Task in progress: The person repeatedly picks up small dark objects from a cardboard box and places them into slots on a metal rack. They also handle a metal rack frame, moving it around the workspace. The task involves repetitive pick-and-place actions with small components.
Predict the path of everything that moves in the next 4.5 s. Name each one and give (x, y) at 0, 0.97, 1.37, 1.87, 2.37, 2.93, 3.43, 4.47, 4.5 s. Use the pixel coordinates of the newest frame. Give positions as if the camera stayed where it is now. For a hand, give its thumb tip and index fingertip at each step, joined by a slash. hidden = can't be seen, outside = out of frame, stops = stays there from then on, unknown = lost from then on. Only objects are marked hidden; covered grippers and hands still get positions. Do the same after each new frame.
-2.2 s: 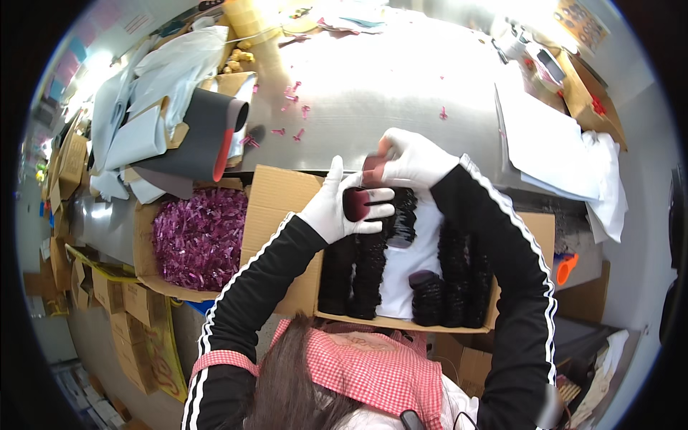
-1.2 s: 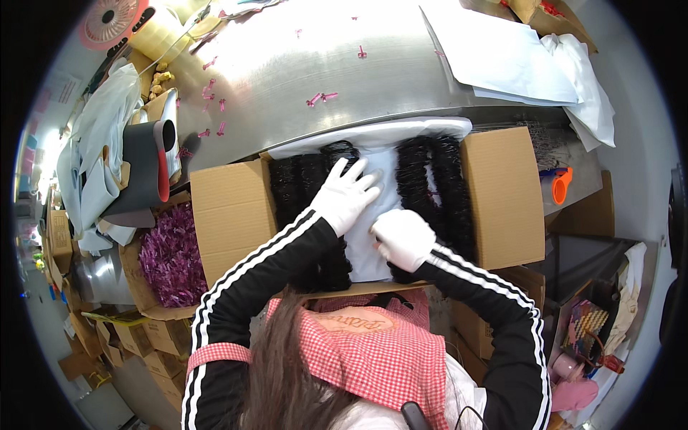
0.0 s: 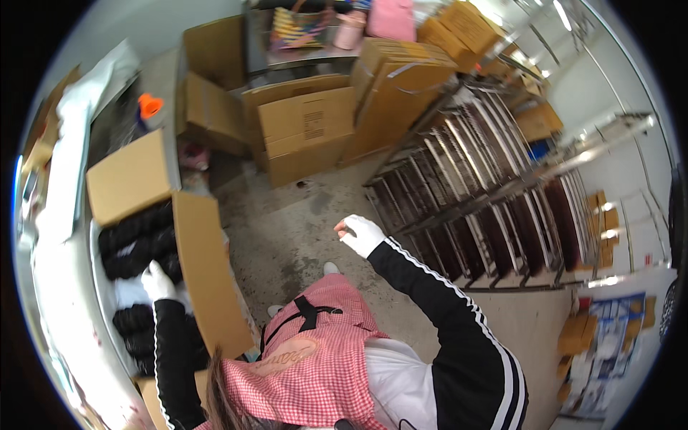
metal lens rack: hidden (456, 144) (274, 205) hidden (67, 364) (79, 363) (81, 359) (77, 371) (77, 371)
left hand: (150, 261)/(148, 268) (127, 316)/(118, 323) (99, 292)/(92, 257) unknown
right hand: (340, 236)/(340, 230) (470, 128)/(473, 133) (346, 132)/(335, 128) unknown

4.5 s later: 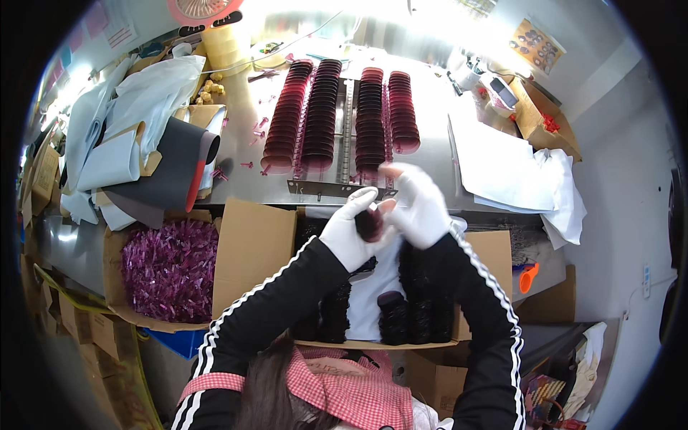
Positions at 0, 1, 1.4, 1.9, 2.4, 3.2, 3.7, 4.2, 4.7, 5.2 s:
stack of dark tinted lenses: (369, 225) (368, 190) (372, 199) (377, 194) (371, 193) (365, 186) (378, 194) (378, 193) (377, 187) (374, 185)
left hand: (366, 191)/(374, 189) (373, 200)/(376, 187) (365, 161)/(385, 165) (383, 196)/(378, 188) (377, 204)/(381, 192) (387, 188)/(384, 185) (382, 207)/(387, 192) (381, 207)/(389, 190) (379, 203)/(389, 189) (388, 196)/(391, 179)
right hand: (391, 196)/(391, 163) (399, 147)/(395, 124) (391, 177)/(383, 150) (402, 117)/(410, 94) (394, 123)/(393, 99) (417, 118)/(417, 106) (395, 97)/(392, 81) (391, 94)/(392, 75) (385, 91)/(388, 86) (419, 90)/(416, 76)

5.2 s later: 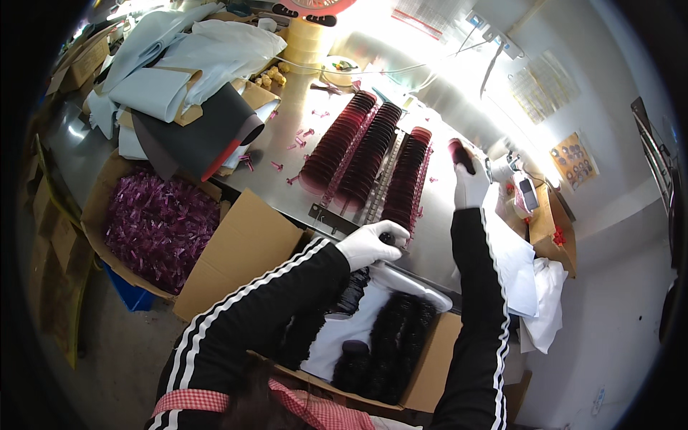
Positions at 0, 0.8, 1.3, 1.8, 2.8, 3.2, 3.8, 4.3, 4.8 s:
metal lens rack: (381, 175) (381, 175) (381, 175) (381, 175) (382, 173) (356, 174) (367, 169) (371, 170) (356, 152)
stack of dark tinted lenses: (387, 239) (359, 334) (360, 340) stops
stack of dark tinted lenses: hidden hidden hidden hidden hidden (343, 238) (380, 230) (373, 226) (365, 222)
left hand: (396, 254)/(403, 239) (349, 327)/(363, 321) (362, 344)/(348, 325) (311, 238)/(297, 207) (347, 216)/(343, 200) (332, 210)/(345, 213) (375, 238)/(378, 225) (375, 244)/(375, 230) (364, 190)/(370, 191)
right hand: (459, 166)/(461, 152) (362, 347)/(364, 326) (362, 349)/(363, 328) (365, 275)/(382, 245) (355, 203)/(359, 176) (357, 243)/(355, 212) (368, 168)/(375, 143) (365, 165)/(359, 142) (381, 204)/(373, 182)

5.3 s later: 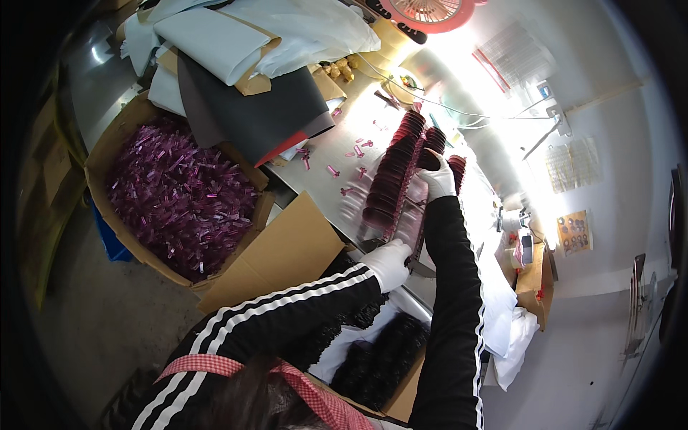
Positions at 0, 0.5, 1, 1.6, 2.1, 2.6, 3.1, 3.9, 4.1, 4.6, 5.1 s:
metal lens rack: (413, 199) (415, 197) (416, 180) (414, 193) (410, 197) (412, 199) (412, 199) (412, 199) (412, 199) (421, 201) (426, 204)
stack of dark tinted lenses: (409, 261) (414, 264) (410, 245) (409, 265) (412, 270) (415, 276) (383, 334) (374, 342) (374, 341) (374, 341) hidden
left hand: (405, 269)/(406, 255) (406, 268)/(412, 256) (424, 227)/(422, 225) (399, 270)/(405, 258) (400, 277)/(409, 266) (415, 247)/(420, 233) (359, 317)/(377, 312) (364, 316)/(365, 286) (367, 217)/(366, 162) (375, 233)/(371, 214) (370, 198)/(369, 182)
right hand: (421, 172)/(429, 150) (419, 167)/(419, 150) (435, 230)/(435, 209) (417, 147)/(422, 125) (422, 147)/(430, 128) (428, 260)/(433, 234) (379, 344)/(386, 324) (370, 343)/(382, 326) (384, 263)/(403, 246) (376, 242)/(383, 247) (391, 236)/(413, 228)

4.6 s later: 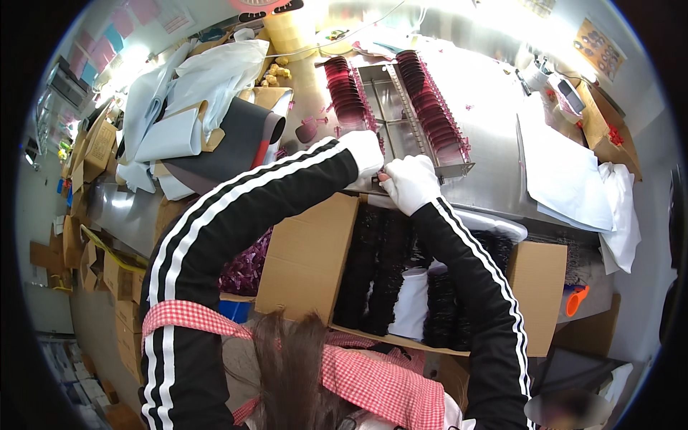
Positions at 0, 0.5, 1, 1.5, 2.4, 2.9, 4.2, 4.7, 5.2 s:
metal lens rack: (398, 116) (392, 115) (381, 121) (381, 121) (381, 121) (391, 116) (379, 116) (379, 116) (386, 109)
stack of dark tinted lenses: hidden (342, 132) (299, 243) (285, 269) (357, 209) (406, 170) (311, 239) (262, 250) (391, 173)
left hand: (375, 172)/(362, 159) (338, 148)/(329, 137) (307, 238)/(325, 233) (285, 257)/(301, 254) (311, 205)/(316, 186) (354, 124)/(336, 108) (321, 245)/(336, 238) (276, 264)/(281, 243) (332, 141)/(330, 125)
right hand: (380, 180)/(392, 180) (378, 166)/(393, 144) (290, 222)/(304, 209) (277, 241)/(283, 235) (342, 219)/(339, 183) (392, 180)/(389, 161) (307, 224)/(318, 212) (238, 261)/(212, 201) (366, 181)/(371, 155)

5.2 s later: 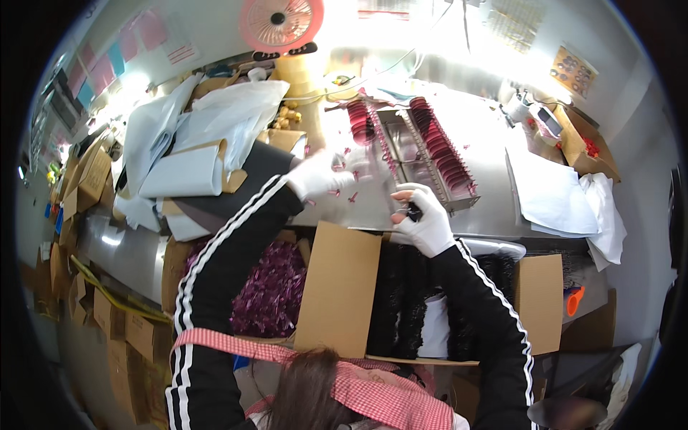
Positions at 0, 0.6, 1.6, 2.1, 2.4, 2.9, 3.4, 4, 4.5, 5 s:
metal lens rack: (409, 156) (399, 158) (394, 163) (404, 164) (410, 164) stops
stack of dark tinted lenses: (414, 212) (429, 199) (421, 224) (418, 218) (410, 216) (310, 281) (268, 305) (295, 270) (264, 322) (366, 353)
single purple tinted lens: (317, 177) (317, 177) (317, 177) (317, 177) (317, 177) (317, 177) (314, 174) (303, 242) hidden hidden
left hand: (353, 186)/(345, 170) (354, 141)/(349, 142) (341, 141)/(329, 111) (353, 127)/(350, 128) (345, 164)/(345, 159) (301, 254)/(330, 249) (264, 302)/(270, 284) (278, 261)/(296, 230) (260, 312)/(267, 296) (367, 376)/(367, 309)
right hand: (391, 221)/(395, 198) (409, 209)/(415, 186) (410, 233)/(413, 209) (408, 226)/(407, 204) (391, 224)/(402, 194) (314, 295)/(303, 244) (311, 184)/(322, 174) (305, 244)/(295, 233) (241, 290)/(229, 281) (374, 356)/(367, 341)

